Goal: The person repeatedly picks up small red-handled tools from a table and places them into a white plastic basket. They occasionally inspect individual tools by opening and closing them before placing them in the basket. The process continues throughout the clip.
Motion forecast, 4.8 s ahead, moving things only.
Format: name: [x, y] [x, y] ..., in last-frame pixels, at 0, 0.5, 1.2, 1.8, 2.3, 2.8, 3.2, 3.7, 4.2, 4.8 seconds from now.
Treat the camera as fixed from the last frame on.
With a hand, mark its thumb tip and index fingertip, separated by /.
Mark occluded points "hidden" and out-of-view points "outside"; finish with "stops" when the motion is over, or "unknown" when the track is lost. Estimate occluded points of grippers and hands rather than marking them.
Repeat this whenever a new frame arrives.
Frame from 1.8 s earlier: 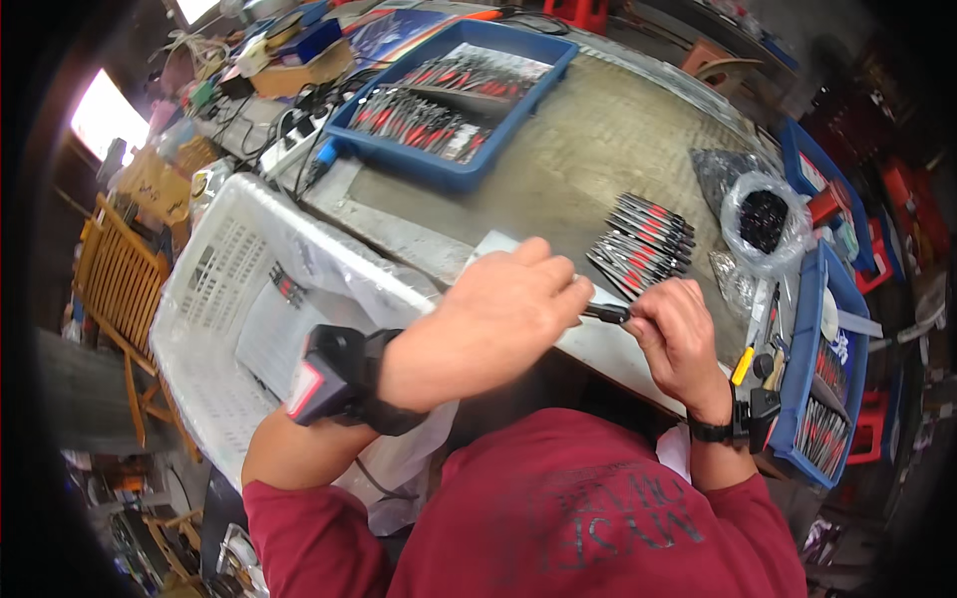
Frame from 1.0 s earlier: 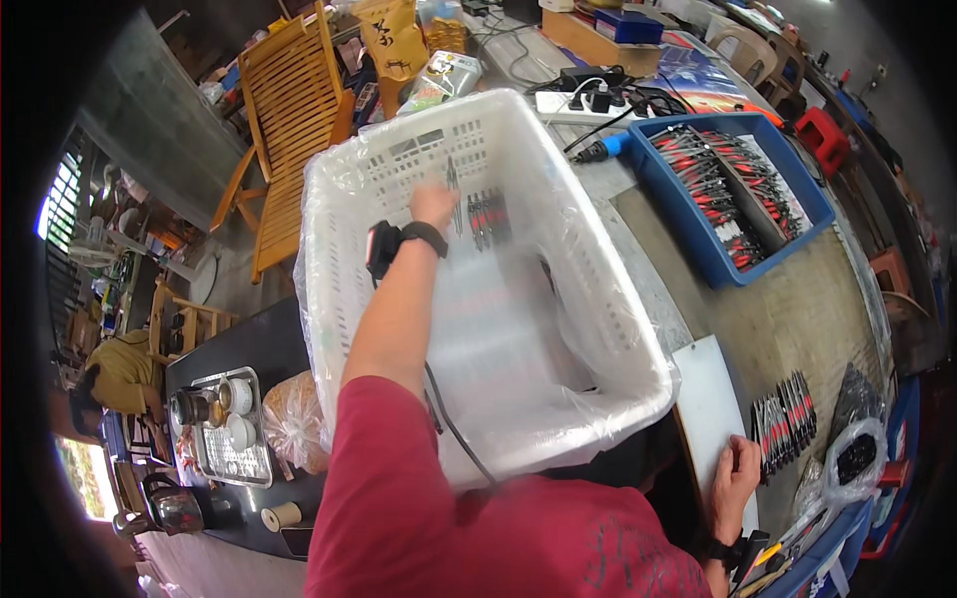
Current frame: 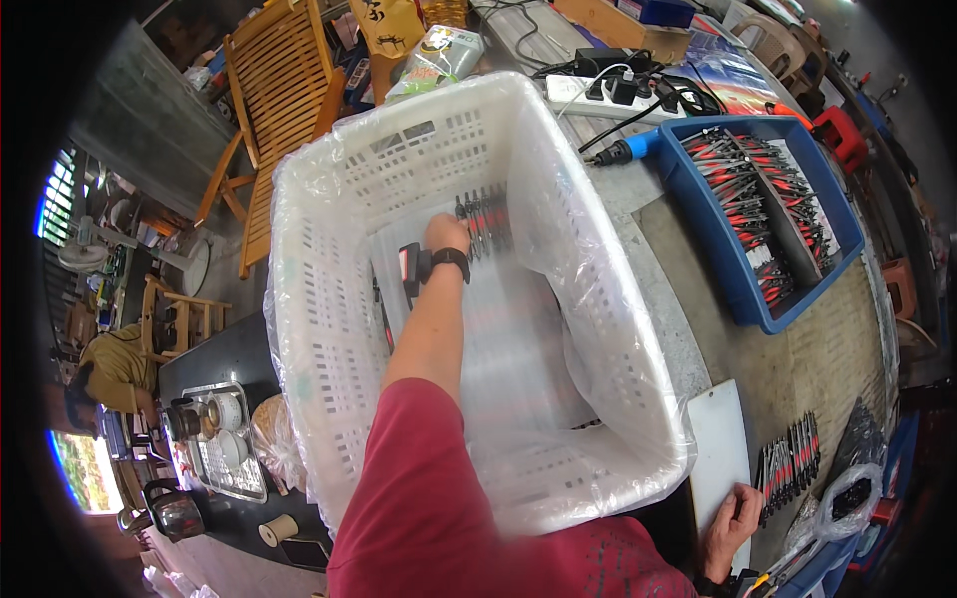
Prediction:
red-handled metal tweezers: hidden hidden [756, 493] [747, 480] [760, 487] [739, 531] [624, 156] [445, 212] [451, 223] [453, 224]
left hand: [465, 221]/[456, 227] [455, 223]/[452, 225] [488, 170]/[484, 175] [686, 268]/[670, 271] [758, 443]/[764, 428] [739, 537]/[743, 529] [645, 173]/[632, 175] [444, 222]/[439, 229] [455, 227]/[446, 235] [454, 224]/[444, 230]
right hand: [734, 497]/[736, 491] [730, 498]/[732, 493] [717, 497]/[725, 489] [752, 509]/[763, 503] [761, 522]/[770, 523] [741, 550]/[765, 549] [740, 514]/[753, 498] [732, 504]/[738, 494] stops

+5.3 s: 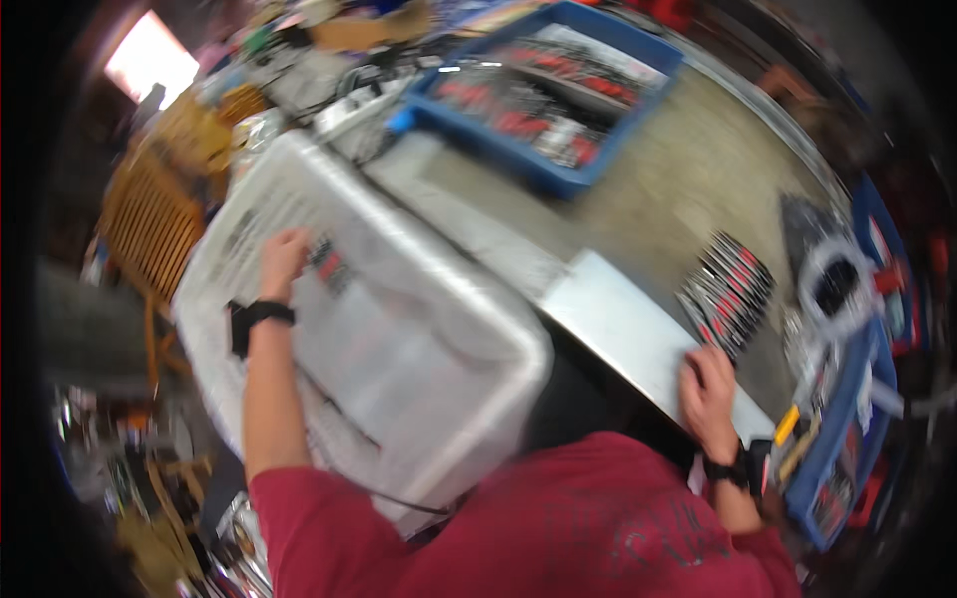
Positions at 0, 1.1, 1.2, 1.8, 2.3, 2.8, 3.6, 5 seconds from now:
red-handled metal tweezers: hidden [703, 327] [709, 327] [684, 371] [289, 213] [318, 280] [319, 282] hidden
left hand: [304, 232]/[307, 245] [459, 243]/[457, 244] [499, 259]/[496, 251] [653, 366]/[663, 360] [293, 218]/[295, 223] [324, 287]/[326, 300] [321, 280]/[319, 288] [309, 191]/[318, 190]
right hand: [690, 372]/[690, 358] [730, 356]/[734, 353] [736, 355]/[741, 353] [704, 390]/[721, 373] [689, 369]/[690, 357] [699, 368]/[696, 360] [703, 369]/[700, 363] [711, 368]/[713, 360]

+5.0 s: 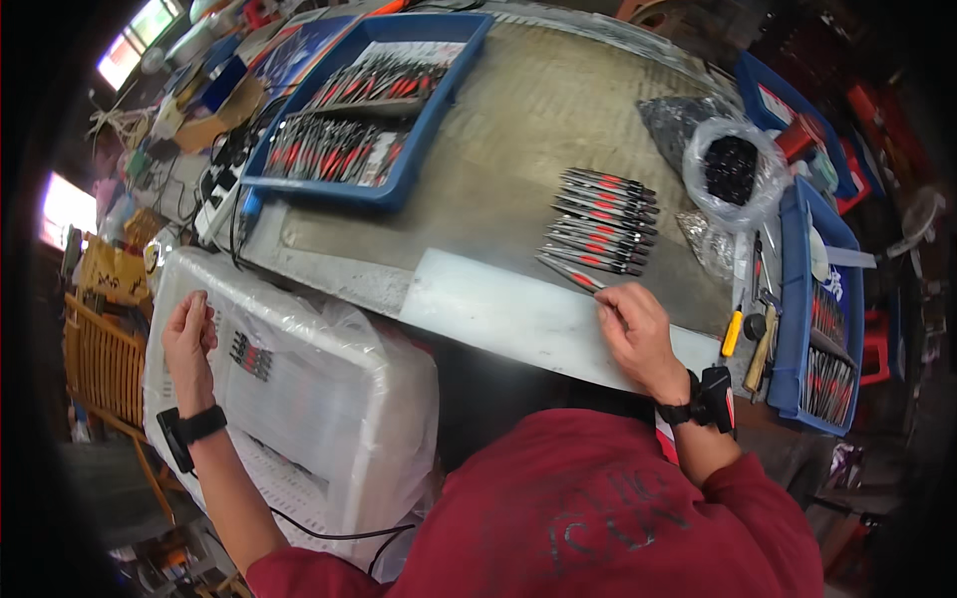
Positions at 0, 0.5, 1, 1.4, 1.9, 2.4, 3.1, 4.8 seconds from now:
red-handled metal tweezers: [574, 275] [574, 276] [572, 293] [500, 321] [201, 337] [258, 366] [259, 369] hidden
left hand: [196, 298]/[204, 293] [256, 290]/[265, 282] [467, 333]/[481, 304] [457, 352]/[461, 338] [195, 341]/[199, 346] [257, 370]/[264, 377] [255, 366]/[258, 373] [283, 319]/[287, 315]
right hand: [607, 311]/[605, 302] [609, 300]/[616, 292] [614, 313]/[623, 303] [580, 361]/[581, 305] [589, 317]/[579, 293] [598, 317]/[589, 296] [608, 316]/[600, 297] [622, 284]/[627, 275]

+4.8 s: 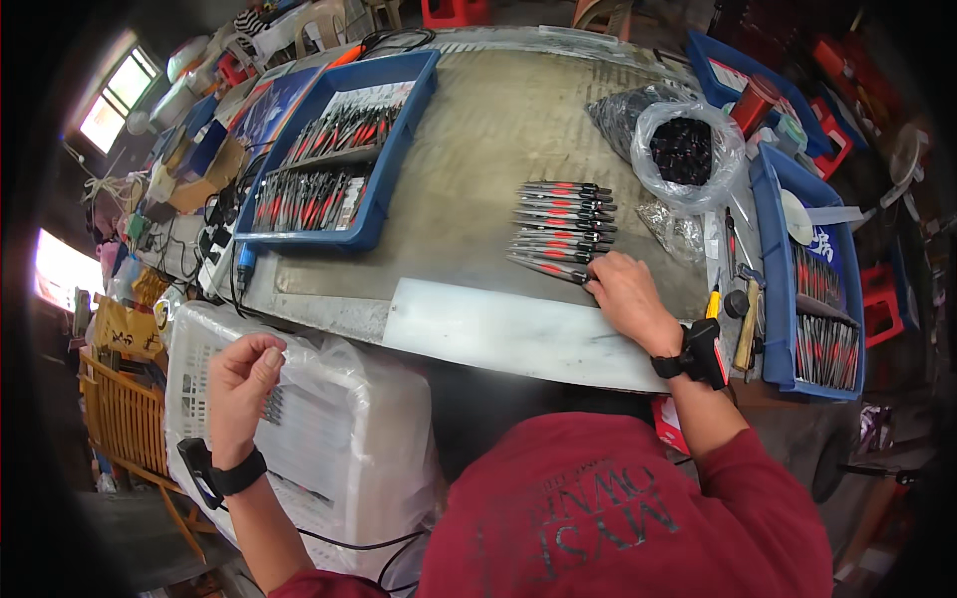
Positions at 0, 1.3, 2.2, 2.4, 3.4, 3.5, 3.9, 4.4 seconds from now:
red-handled metal tweezers: [550, 269] [216, 375] [278, 413] [274, 414] hidden hidden hidden hidden
red-handled metal tweezers: [553, 253] [553, 253] [553, 253] [553, 253] [553, 253] [553, 253] [551, 256] [532, 288]
left hand: [277, 352]/[281, 349] [219, 380]/[224, 384] [280, 414]/[280, 421] [275, 414]/[275, 422] [225, 384]/[231, 393] [215, 371]/[222, 379] [237, 340]/[245, 343] [400, 320]/[402, 310]
right hand: [592, 285]/[596, 275] [565, 311]/[552, 297] [575, 306]/[564, 297] [575, 306]/[564, 298] [567, 309]/[561, 298] [583, 288]/[580, 276] [593, 267]/[597, 257] [589, 297]/[593, 286]

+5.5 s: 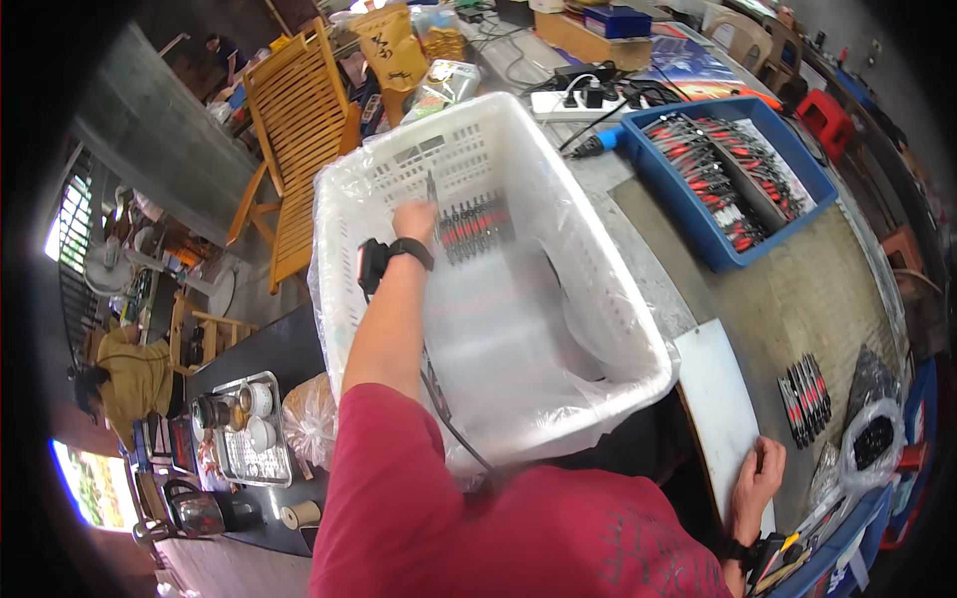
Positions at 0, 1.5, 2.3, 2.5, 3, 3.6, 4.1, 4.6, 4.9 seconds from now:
red-handled metal tweezers: [791, 414] [791, 414] [781, 406] [776, 407] [764, 443] [570, 119] [428, 235] [431, 251] [431, 247]
left hand: [434, 206]/[430, 212] [435, 227]/[429, 231] [631, 206]/[625, 215] [667, 247]/[657, 251] [735, 438]/[770, 433] [551, 144]/[548, 137] [427, 238]/[422, 244] [432, 250]/[429, 256] [433, 247]/[427, 251]
right hand: [754, 457]/[760, 442] [756, 464]/[758, 453] [787, 441]/[792, 443] [779, 438]/[786, 438] [760, 466]/[774, 465] [760, 452]/[769, 436] [760, 454]/[763, 442] [762, 460]/[765, 449] [764, 461]/[767, 450]

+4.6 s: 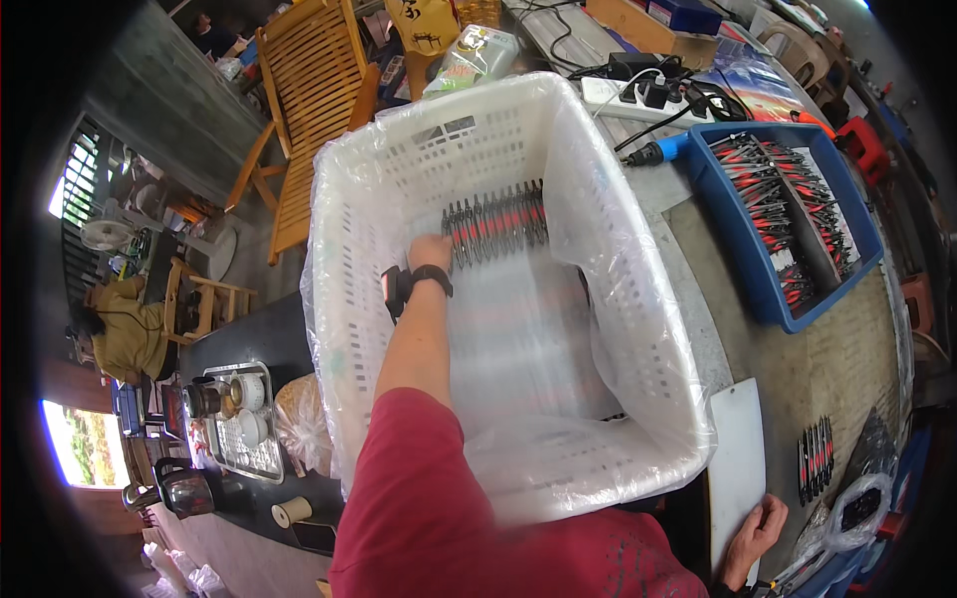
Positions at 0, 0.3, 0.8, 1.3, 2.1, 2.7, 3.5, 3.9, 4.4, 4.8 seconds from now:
red-handled metal tweezers: hidden hidden hidden hidden [805, 463] [798, 461] [806, 476] [785, 537] [562, 122] [442, 216]
left hand: [448, 238]/[443, 244] [449, 236]/[442, 239] [445, 236]/[441, 239] [444, 228]/[440, 234] [621, 168]/[613, 182] [734, 310]/[717, 316] [764, 418]/[764, 409] [766, 520]/[794, 522] [566, 140]/[559, 141] [444, 221]/[438, 227]
right hand: [760, 511]/[765, 502] [762, 513]/[766, 503] [762, 513]/[766, 504] [760, 512]/[765, 501] [800, 500]/[806, 497] [796, 483]/[800, 484] [802, 499]/[803, 501] [778, 544]/[787, 548] [770, 501]/[783, 485] [759, 502]/[767, 489]

